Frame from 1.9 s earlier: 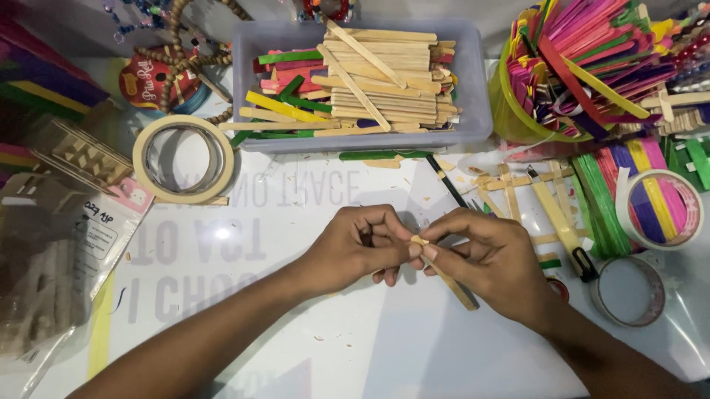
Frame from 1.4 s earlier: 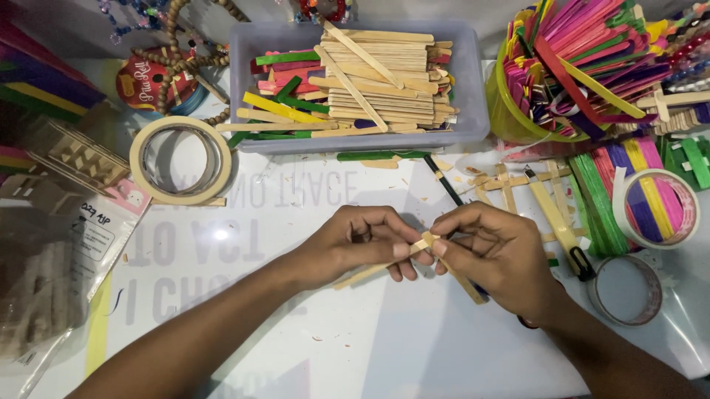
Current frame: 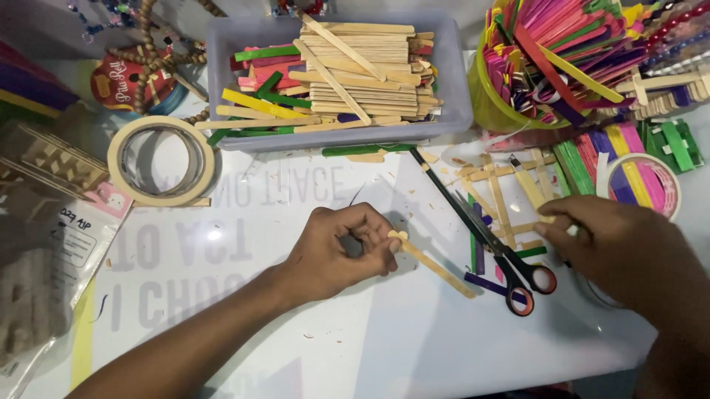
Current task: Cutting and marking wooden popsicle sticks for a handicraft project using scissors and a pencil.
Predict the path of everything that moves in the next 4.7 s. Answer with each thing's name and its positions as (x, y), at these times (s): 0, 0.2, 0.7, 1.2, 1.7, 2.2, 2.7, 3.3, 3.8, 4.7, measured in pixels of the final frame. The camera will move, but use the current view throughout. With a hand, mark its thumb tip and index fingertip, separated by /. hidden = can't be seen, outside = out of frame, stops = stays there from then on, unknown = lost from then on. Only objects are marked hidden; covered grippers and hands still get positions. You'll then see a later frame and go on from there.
plain wooden popsicle stick: (372, 250) (373, 250) (361, 265) stops
dark pencil: (448, 197) (448, 197) (448, 197) (437, 199) (425, 209) stops
right hand: (547, 229)/(547, 215) (512, 250)/(511, 231) (477, 231)/(473, 219) (468, 223)/(467, 210) (464, 234)/(471, 212) (462, 223)/(469, 211) (481, 243)/(477, 221) (493, 255)/(489, 235) (449, 258)/(460, 240) (424, 268)/(439, 284)

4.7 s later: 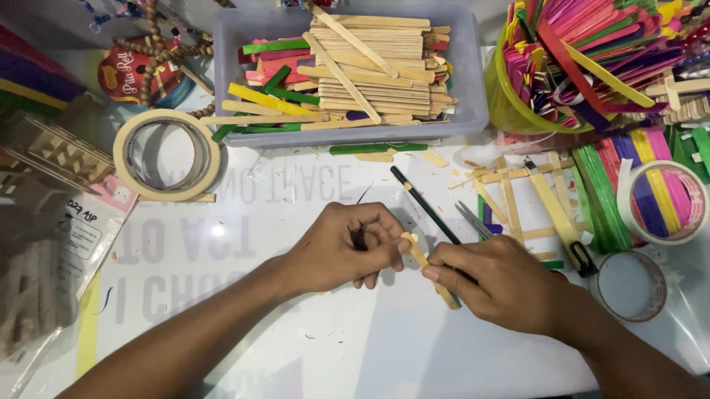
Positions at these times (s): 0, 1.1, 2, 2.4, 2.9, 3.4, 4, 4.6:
black scissors with orange-lined handles: (499, 249) (499, 249) (499, 249) (499, 249) (499, 249) (506, 257) (491, 252) (455, 248)
plain wooden popsicle stick: (369, 263) (370, 265) (369, 265) (369, 266) (369, 267) (369, 265) (369, 250) (353, 221)
plain wooden popsicle stick: (429, 270) (428, 277) (429, 278) (428, 279) (428, 279) (427, 276) (427, 257) (401, 251)
left hand: (406, 247)/(402, 251) (389, 258)/(399, 255) (391, 257)/(398, 254) (392, 259)/(399, 256) (392, 258)/(400, 255) (391, 260)/(398, 255) (397, 236)/(389, 236) (362, 209)/(367, 195)
right hand: (432, 273)/(446, 289) (435, 275)/(434, 274) (442, 273)/(441, 264) (441, 268)/(437, 261) (464, 240)/(458, 230) (530, 298)/(516, 235) (520, 305)/(506, 249) (472, 314)/(464, 237)

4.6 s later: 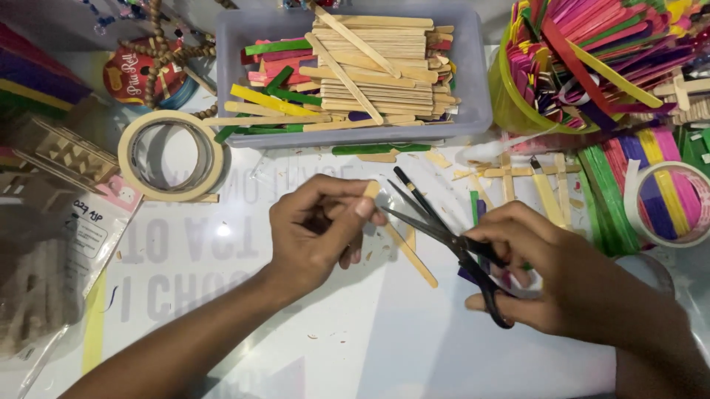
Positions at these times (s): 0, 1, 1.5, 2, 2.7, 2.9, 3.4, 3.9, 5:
black scissors with orange-lined handles: (457, 246) (439, 260) (425, 257) (432, 257) (453, 255) (455, 258) (453, 256) (451, 254) (472, 249)
plain wooden popsicle stick: (355, 219) (386, 244) (384, 249) (387, 248) (390, 238) (393, 240) (391, 234) (389, 237) (377, 219)
left hand: (364, 207)/(369, 193) (404, 232)/(409, 226) (401, 241)/(400, 235) (401, 243)/(407, 227) (406, 234)/(421, 222) (406, 238)/(422, 221) (400, 232)/(418, 215) (401, 235)/(419, 220) (385, 211)/(408, 168)
right hand: (475, 313)/(467, 236) (440, 323)/(428, 258) (433, 322)/(419, 245) (438, 325)/(424, 248) (456, 322)/(440, 259) (467, 325)/(441, 265) (462, 318)/(437, 262) (454, 322)/(435, 253) (466, 323)/(458, 241)

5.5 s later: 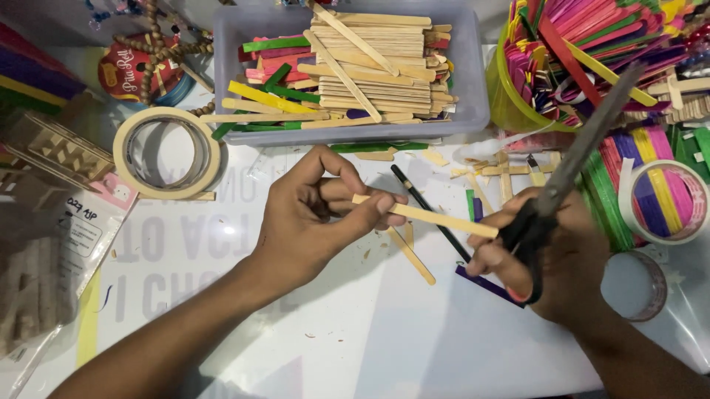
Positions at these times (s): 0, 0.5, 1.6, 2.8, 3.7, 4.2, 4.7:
black scissors with orange-lined handles: (548, 205) (478, 235) (455, 250) (457, 253) (514, 208) (505, 217) (511, 217)
plain wooden popsicle stick: (425, 216) (407, 241) (399, 228) (402, 238) (413, 266) (409, 262) (392, 243)
left hand: (383, 206)/(357, 199) (407, 250)/(420, 243) (400, 234)/(430, 201) (405, 243)/(434, 215) (411, 268)/(431, 255) (411, 265)/(437, 205) (392, 241)/(417, 193)
right hand: (482, 241)/(509, 216) (441, 282)/(461, 238) (439, 327)/(438, 261) (442, 340)/(444, 274) (456, 245)/(475, 222) (449, 251)/(473, 222) (454, 251)/(479, 217)

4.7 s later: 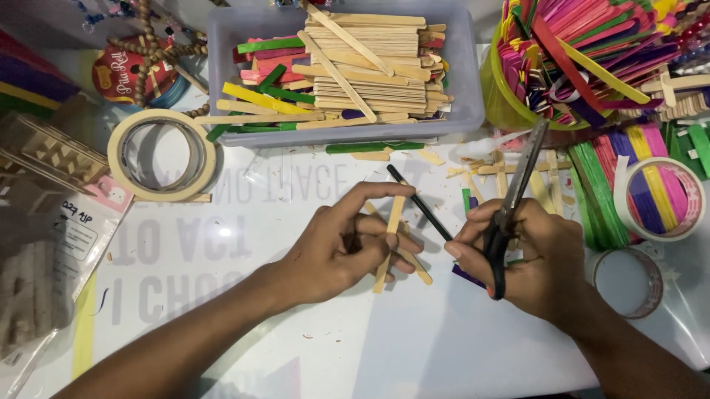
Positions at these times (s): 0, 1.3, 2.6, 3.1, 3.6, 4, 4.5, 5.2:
black scissors with orange-lined handles: (507, 216) (423, 199) (441, 220) (419, 231) (456, 219) (428, 221) (435, 222) (435, 231)
plain wooden popsicle stick: (388, 244) (376, 210) (361, 229) (338, 212) (380, 240) (390, 237) (369, 242) (371, 217)
plain wooden popsicle stick: (398, 243) (398, 243) (398, 243) (398, 243) (432, 242) (403, 260) (371, 239) (374, 214)
left hand: (389, 242)/(413, 193) (382, 189)/(381, 144) (363, 196)/(365, 184) (322, 170)/(322, 162) (374, 209)/(372, 191) (374, 217)/(387, 200) (382, 217)/(387, 208) (389, 213)/(403, 206)
right hand: (451, 250)/(476, 217) (392, 253)/(411, 203) (418, 272)/(435, 228) (406, 276)/(425, 240) (435, 273)/(449, 255) (405, 280)/(417, 257) (411, 284)/(422, 242) (428, 313)/(431, 257)

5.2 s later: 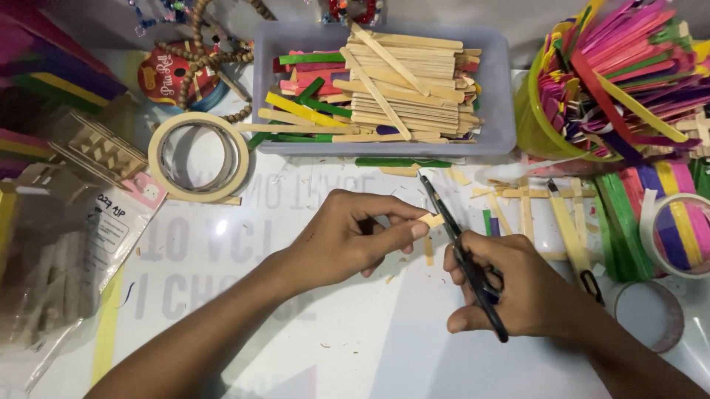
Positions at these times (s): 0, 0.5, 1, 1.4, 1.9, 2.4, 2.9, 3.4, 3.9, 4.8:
black scissors with orange-lined handles: (460, 250) (463, 254) (462, 253) (460, 252) (463, 263) (463, 251) (518, 223) (509, 233) (502, 257) (619, 254)
plain wooden popsicle stick: (402, 233) (405, 235) (404, 236) (403, 234) (409, 246) (408, 238) (415, 260) (424, 262) (414, 283) hidden
plain wooden popsicle stick: (413, 233) (415, 236) (415, 236) (414, 236) (421, 248) (421, 240) (434, 267) (439, 262) (423, 282) (456, 210)
left hand: (421, 231)/(433, 224) (424, 235)/(438, 225) (425, 235)/(439, 227) (423, 233)/(439, 227) (428, 246)/(440, 242) (426, 241)/(440, 235) (444, 265)/(442, 258) (438, 253)/(452, 267) (441, 255)/(453, 267) (357, 176)/(349, 163)
right hand: (451, 332)/(454, 276) (457, 337)/(453, 281) (451, 339)/(453, 282) (450, 339)/(452, 280) (452, 343)/(448, 281) (442, 332)/(453, 279) (461, 262)/(473, 246) (450, 256)/(470, 243) (449, 263)/(471, 248) (513, 235)/(565, 242)

